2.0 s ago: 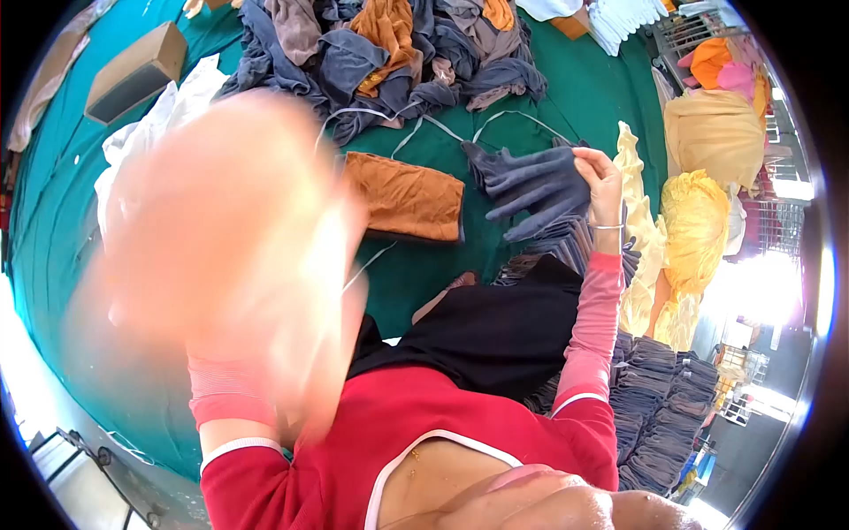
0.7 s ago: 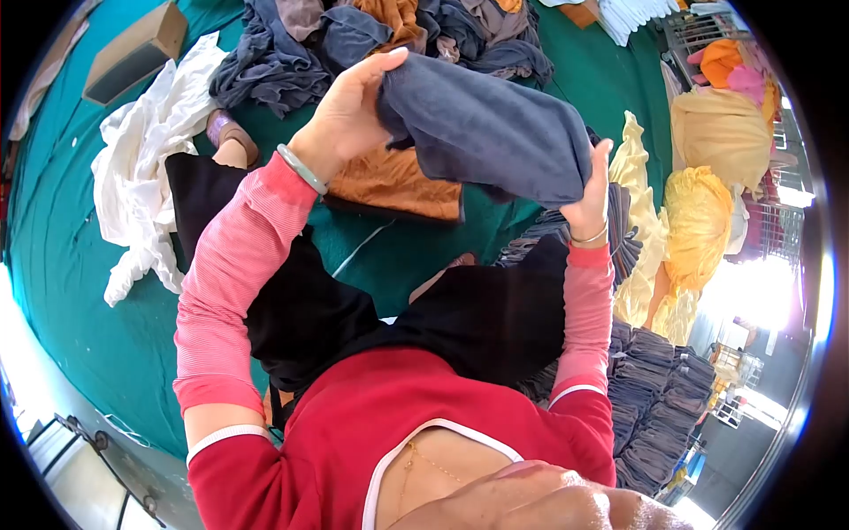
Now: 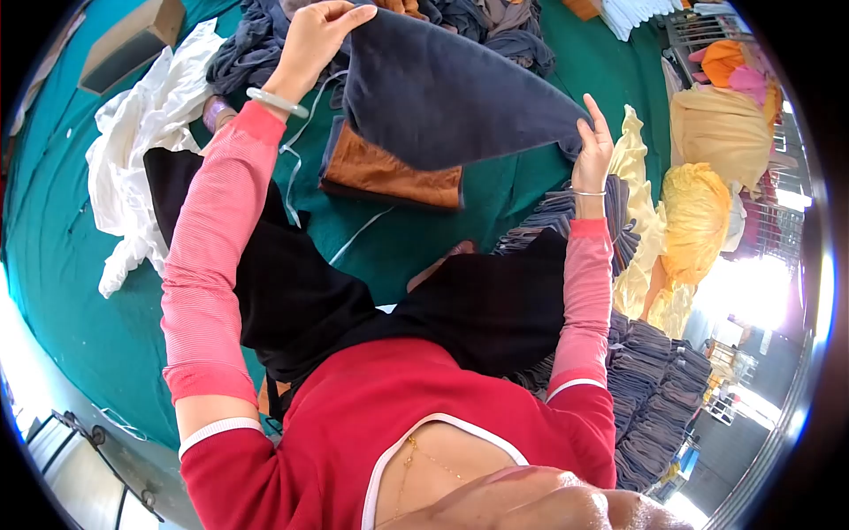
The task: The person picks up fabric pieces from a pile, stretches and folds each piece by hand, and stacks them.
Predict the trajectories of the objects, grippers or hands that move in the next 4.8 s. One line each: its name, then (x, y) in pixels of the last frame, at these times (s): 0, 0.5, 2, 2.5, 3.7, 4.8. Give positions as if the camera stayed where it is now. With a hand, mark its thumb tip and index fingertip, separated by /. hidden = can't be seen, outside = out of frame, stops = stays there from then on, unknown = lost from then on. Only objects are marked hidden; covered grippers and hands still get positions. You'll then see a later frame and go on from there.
dark gray towel: (448, 95) (403, 164) (388, 160) stops
dark gray towel: (520, 50) (520, 50) outside (398, 70) (466, 87) (448, 80)
left hand: (364, 15)/(361, 19) (310, 195)/(311, 192) (380, 157)/(388, 128) (439, 58)/(454, 54) (386, 18)/(392, 26) (334, 15)/(332, 6)
right hand: (580, 119)/(586, 98) (501, 209)/(491, 195) (515, 3)/outside (504, 75)/(502, 42) (616, 120)/(606, 113) (602, 121)/(601, 120)

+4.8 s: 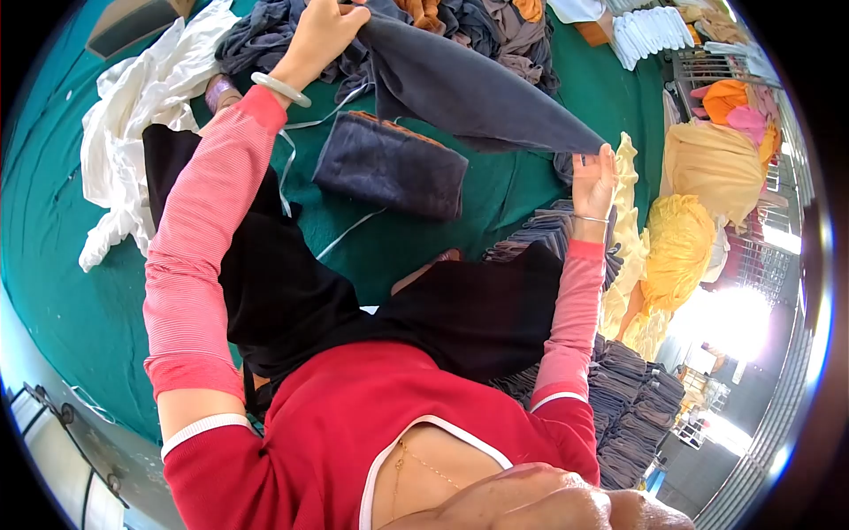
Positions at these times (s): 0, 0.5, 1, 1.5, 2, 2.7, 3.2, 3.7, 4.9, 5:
dark gray towel: (464, 90) (449, 103) (394, 180) stops
mauve towel with logo: hidden hidden hidden hidden outside outside outside outside (514, 2) (575, 4)
orange towel: (421, 13) (421, 13) (421, 13) (421, 13) (421, 13) (485, 119) (487, 185) stops
bunch of dark gray towels: (364, 14) (364, 14) (364, 14) (364, 14) (364, 14) (433, 64) (423, 61) (423, 61) hidden hidden
left hand: (366, 8)/outside (376, 6)/outside (294, 186)/(304, 185) (342, 113)/(345, 100) (298, 129)/(305, 77) (316, 147)/(328, 100) (285, 138)/(291, 101) (293, 124)/(304, 82) (523, 55)/(533, 58) (494, 21)/(516, 38)
right hand: (607, 149)/(606, 148) (598, 140)/(594, 138) (499, 215)/(491, 219) (472, 152)/(473, 147) (418, 11)/(462, 5) (512, 136)/(509, 118) (486, 36)/(520, 19) (473, 37)/(486, 30) (365, 36)/outside (220, 131)/(199, 75)

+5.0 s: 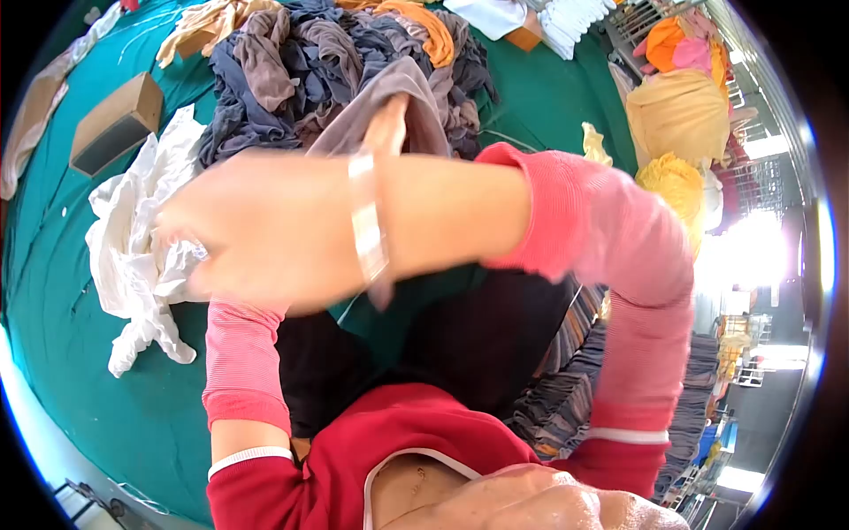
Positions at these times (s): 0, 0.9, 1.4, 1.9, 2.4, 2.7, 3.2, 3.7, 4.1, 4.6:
mauve towel with logo: (391, 106) (230, 212) (223, 224) (332, 198) (373, 212) (395, 207) (408, 207) (398, 197) (371, 241) (362, 258)
left hand: (404, 87)/(431, 91) (380, 99)/(420, 98) (390, 110)/(421, 105) (376, 104)/(405, 98) (347, 99)/(380, 86) (312, 84)/(357, 76) (312, 108)/(326, 109) (316, 102)/(314, 104) (298, 257)/(293, 252) (349, 197)/(344, 179)
right hand: (215, 270)/(188, 228) (150, 424)/(160, 430) (146, 365)/(149, 384) (416, 122)/(401, 127) (458, 154)/(433, 153) (540, 143)/(522, 137) (558, 168)/(557, 154) (535, 175)/(541, 164) (486, 258)/(477, 253) (431, 196)/(427, 186)

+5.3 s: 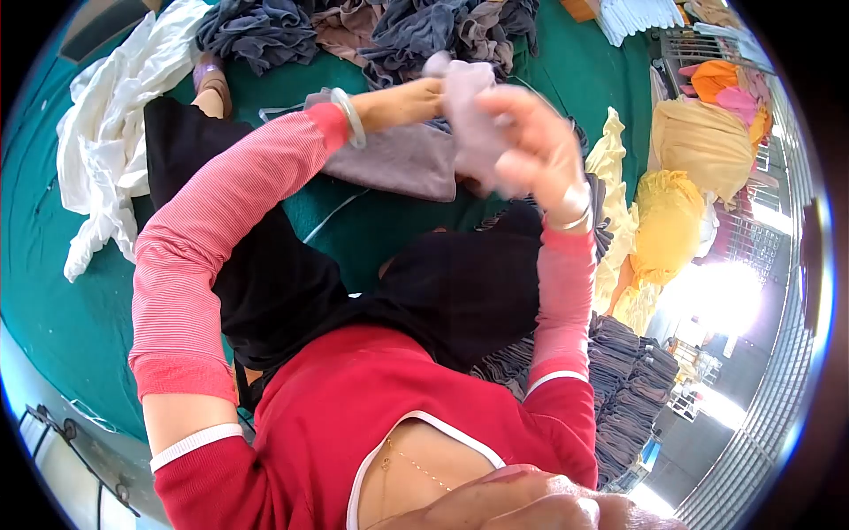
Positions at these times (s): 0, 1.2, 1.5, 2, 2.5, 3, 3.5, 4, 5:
mauve towel with logo: (471, 119) (479, 115) (481, 115) (460, 94) (397, 157) (403, 146) (419, 142) stops
orange towel: (490, 176) (490, 176) (490, 176) (490, 176) (490, 176) (490, 176) (505, 103) (484, 22) (518, 62)
left hand: (462, 108)/(480, 103) (400, 19)/(395, 29) outside outside (271, 158)/(277, 149) (348, 140)/(349, 126) (373, 126)/(371, 110) (473, 134)/(487, 106) (432, 34)/(440, 30)
right hand: (509, 162)/(489, 106) (618, 140)/(627, 124) (624, 155)/(633, 141) (609, 126)/(613, 113) (496, 197)/(484, 188) (462, 141)/(464, 134) (505, 110)/(496, 104) (486, 147)/(465, 116) (537, 160)/(546, 147)

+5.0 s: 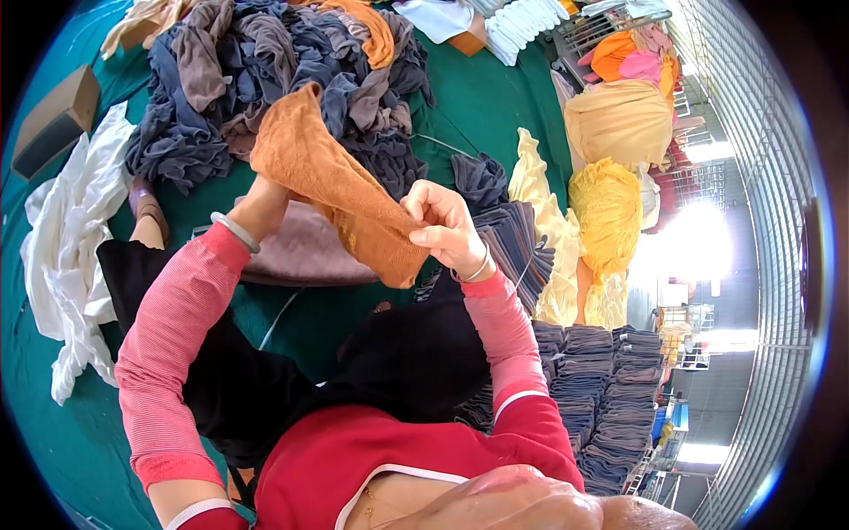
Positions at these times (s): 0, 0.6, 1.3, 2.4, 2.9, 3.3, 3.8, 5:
orange towel: (338, 179) (359, 175) (398, 204) (371, 190) (372, 201) (354, 200) (351, 180) (327, 208)
left hand: (303, 144)/(314, 134) (360, 207)/(371, 174) (332, 212)/(327, 160) (316, 141)/(320, 118) (285, 133)/(289, 125) (264, 115)/(277, 110) (289, 76)/(297, 64) (277, 137)/(282, 142)
right hand: (413, 235)/(419, 219) (392, 209)/(364, 183) (454, 186)/(442, 154) (488, 156)/(466, 158) (507, 156)/(493, 144) (506, 167)/(503, 154) (509, 154)/(502, 147) (506, 189)/(486, 189)

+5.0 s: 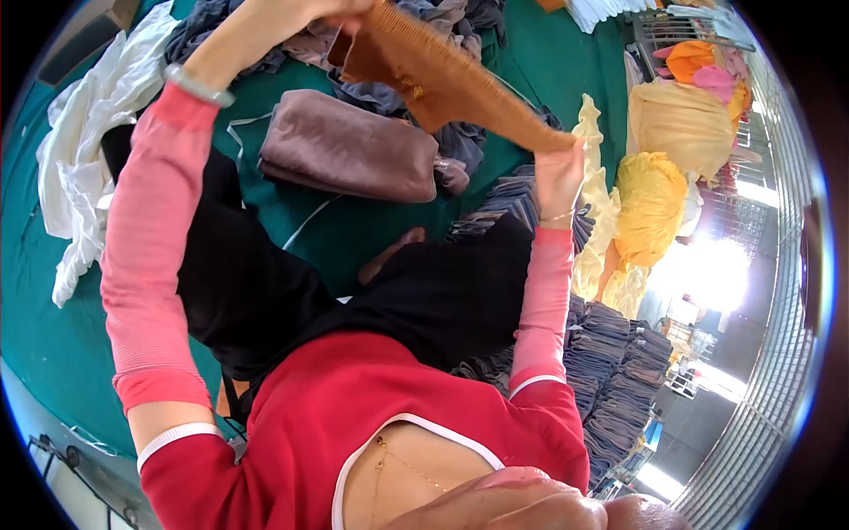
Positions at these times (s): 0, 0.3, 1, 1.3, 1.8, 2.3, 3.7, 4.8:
orange towel: (431, 77) (390, 121) (382, 141) (376, 148) (376, 148) (376, 148) (376, 148) hidden
mauve towel with logo: (452, 175) (452, 175) (446, 170) (444, 168) (480, 91) (420, 52) (434, 52) (361, 164)
left hand: (369, 6)/(374, 13) (270, 182)/(278, 179) (296, 174)/(295, 157) (320, 158)/(324, 145) (407, 136)/(401, 133) (417, 7)/(418, 6) outside (243, 172)/(233, 162)
right hand: (584, 139)/(564, 132) (474, 191)/(460, 202) (431, 155)/(431, 154) (448, 186)/(448, 178) (523, 101)/(519, 97) (500, 147)/(494, 149) (589, 111)/(591, 85) (491, 218)/(472, 193)

